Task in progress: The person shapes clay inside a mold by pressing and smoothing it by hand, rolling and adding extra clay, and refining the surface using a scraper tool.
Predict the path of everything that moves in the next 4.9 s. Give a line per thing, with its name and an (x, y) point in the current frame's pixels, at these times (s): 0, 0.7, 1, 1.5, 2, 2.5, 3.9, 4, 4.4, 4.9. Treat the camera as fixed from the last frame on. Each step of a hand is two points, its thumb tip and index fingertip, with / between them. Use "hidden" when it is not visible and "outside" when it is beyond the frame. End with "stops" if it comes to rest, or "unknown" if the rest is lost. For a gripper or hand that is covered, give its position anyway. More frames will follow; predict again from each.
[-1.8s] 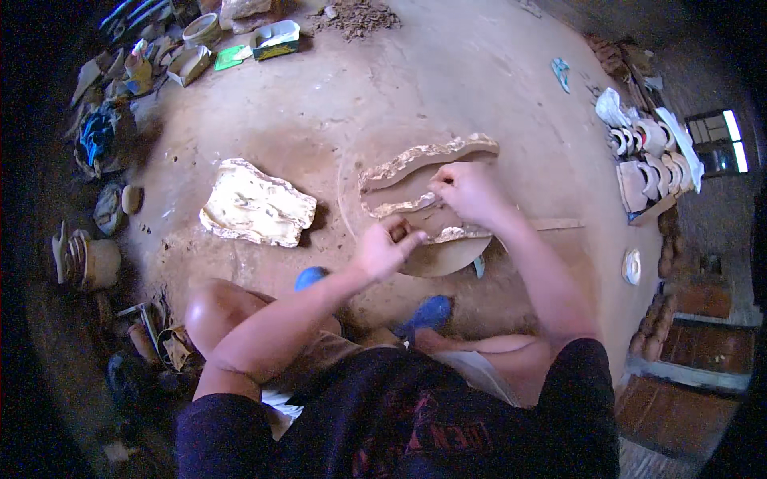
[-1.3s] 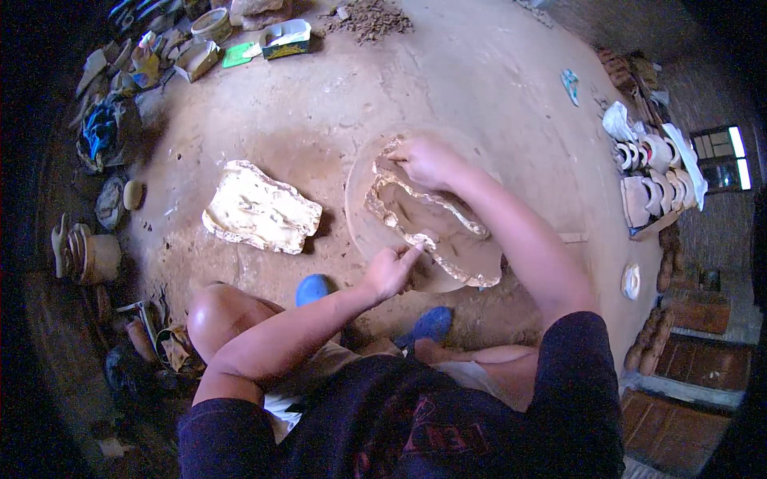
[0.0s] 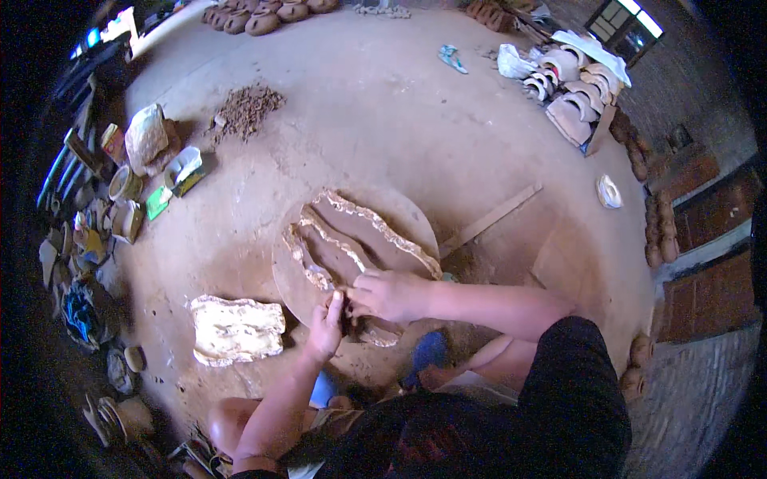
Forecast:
small lump of clay: (344, 309) (279, 254) (272, 255) (275, 252) (277, 250) (277, 246) (277, 237) (277, 235) (262, 231) (313, 287)
left hand: (338, 291)/(353, 300) (290, 249)/(275, 254) (283, 251)/(269, 254) (288, 246)/(272, 248) (291, 245)/(271, 245) (291, 241)/(271, 241) (293, 231)/(277, 232) (292, 230)/(277, 231) (274, 220)/(259, 226) (327, 279)/(306, 277)
right hand: (359, 312)/(359, 302) (311, 238)/(310, 231) (292, 245)/(292, 241) (303, 251)/(308, 246) (313, 251)/(317, 244) (318, 248)/(324, 243) (387, 253)/(385, 248) (391, 257)/(388, 251) (424, 269)/(421, 265) (394, 271)/(396, 270)

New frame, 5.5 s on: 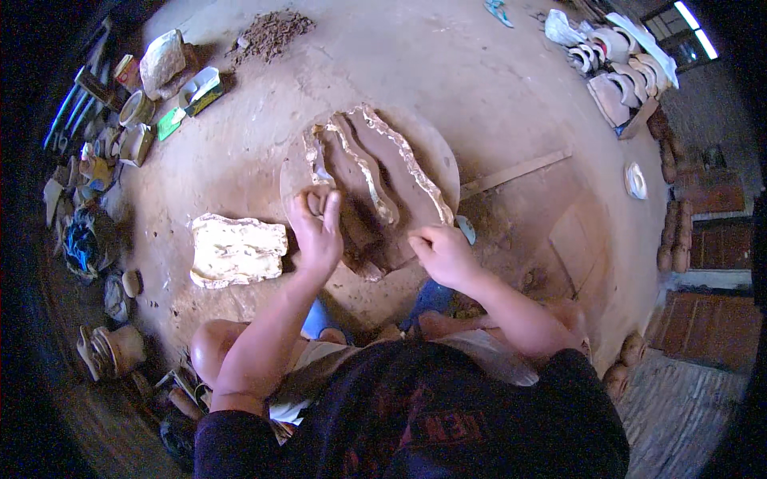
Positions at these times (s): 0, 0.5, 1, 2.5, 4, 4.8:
small lump of clay: (316, 204) (336, 289) (333, 271) (375, 298) (345, 263) (325, 231)
left hand: (336, 197)/(322, 193) (365, 273)/(345, 280) (328, 234)/(338, 252) (326, 279)/(359, 205) (348, 250)/(343, 251) (345, 225)/(343, 233)
right hand: (413, 245)/(413, 239) (437, 282)/(443, 272) (439, 283)/(434, 286) (386, 327)/(395, 246) (385, 273)/(385, 257) (412, 230)/(459, 201)

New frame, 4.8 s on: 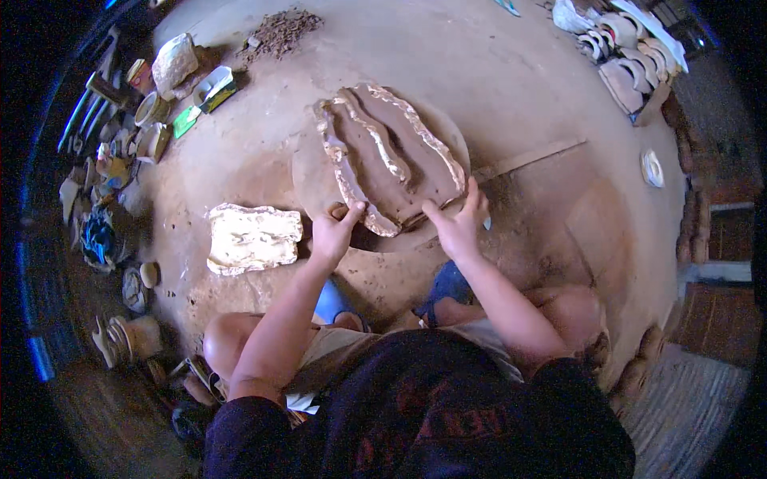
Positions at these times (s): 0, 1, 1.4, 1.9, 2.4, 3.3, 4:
right hand: (425, 206)/(471, 176) (425, 199)/(455, 192) (433, 191)/(454, 189) (446, 231)/(440, 185) (427, 250)/(402, 202) (420, 246)/(412, 194) (411, 254)/(387, 207)

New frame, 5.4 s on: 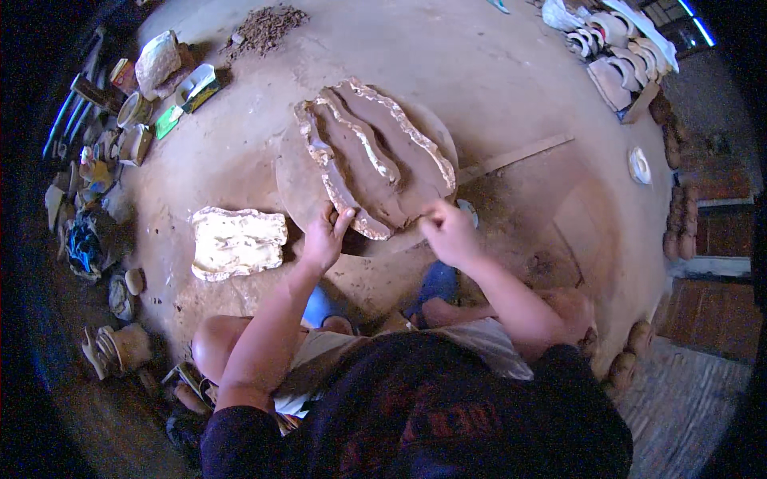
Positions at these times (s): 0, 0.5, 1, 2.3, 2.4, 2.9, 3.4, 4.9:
small lump of clay: (333, 218) (345, 223) (335, 231) (314, 210) (313, 209) (313, 205) (312, 203) (329, 213)
left hand: (348, 210)/(344, 207) (363, 214)/(357, 208) (352, 224)/(345, 228) (325, 212)/(313, 205) (324, 212)/(312, 204) (322, 211)/(312, 201) (320, 210)/(312, 199) (340, 219)/(325, 206)
right hand: (419, 233)/(414, 206) (432, 215)/(436, 211) (386, 273)/(389, 254) (348, 238)/(345, 224) (349, 238)/(346, 224) (369, 234)/(362, 222) (390, 234)/(384, 224) (407, 190)/(435, 141)

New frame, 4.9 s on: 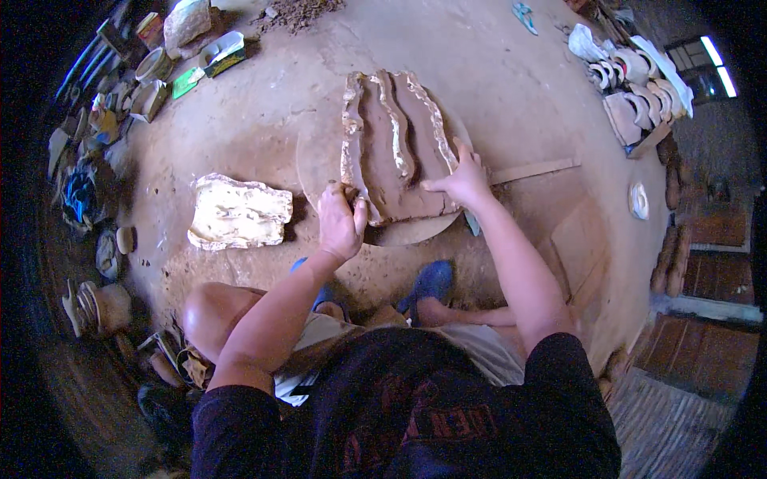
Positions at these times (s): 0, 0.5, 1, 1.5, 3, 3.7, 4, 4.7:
small lump of clay: (350, 194) (356, 200) (362, 202) (362, 203) (371, 200) (380, 239) (339, 204) (368, 238)
left hand: (361, 201)/(347, 186) (381, 216)/(356, 192) (396, 226)/(360, 196) (394, 228)/(362, 196) (389, 206)/(369, 189) (399, 234)/(381, 244) (358, 204)/(339, 201) (376, 224)/(378, 235)
right hand: (430, 184)/(463, 142) (441, 237)/(443, 187) (420, 243)/(403, 196) (451, 230)/(431, 190) (455, 216)/(459, 214) (413, 262)/(418, 248) (417, 245)/(425, 243) (389, 241)/(387, 223)

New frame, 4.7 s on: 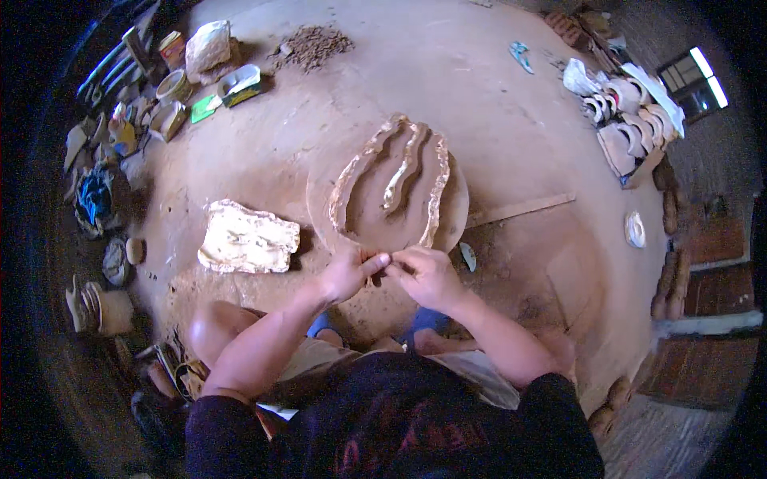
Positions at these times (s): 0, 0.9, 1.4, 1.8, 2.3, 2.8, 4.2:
small lump of clay: (373, 263) (315, 193) (326, 212) (339, 227) (335, 222) (314, 199) (382, 230)
left hand: (380, 250)/(381, 261) (325, 196)/(317, 192) (338, 217)/(326, 211) (354, 233)/(338, 222) (348, 228)/(335, 222) (325, 201)/(315, 198) (397, 235)/(385, 227)
right hand: (391, 267)/(390, 251) (372, 215)/(387, 202) (378, 221)/(398, 211) (379, 214)/(400, 207) (377, 210)/(399, 204) (373, 220)/(392, 202) (415, 190)/(422, 195)

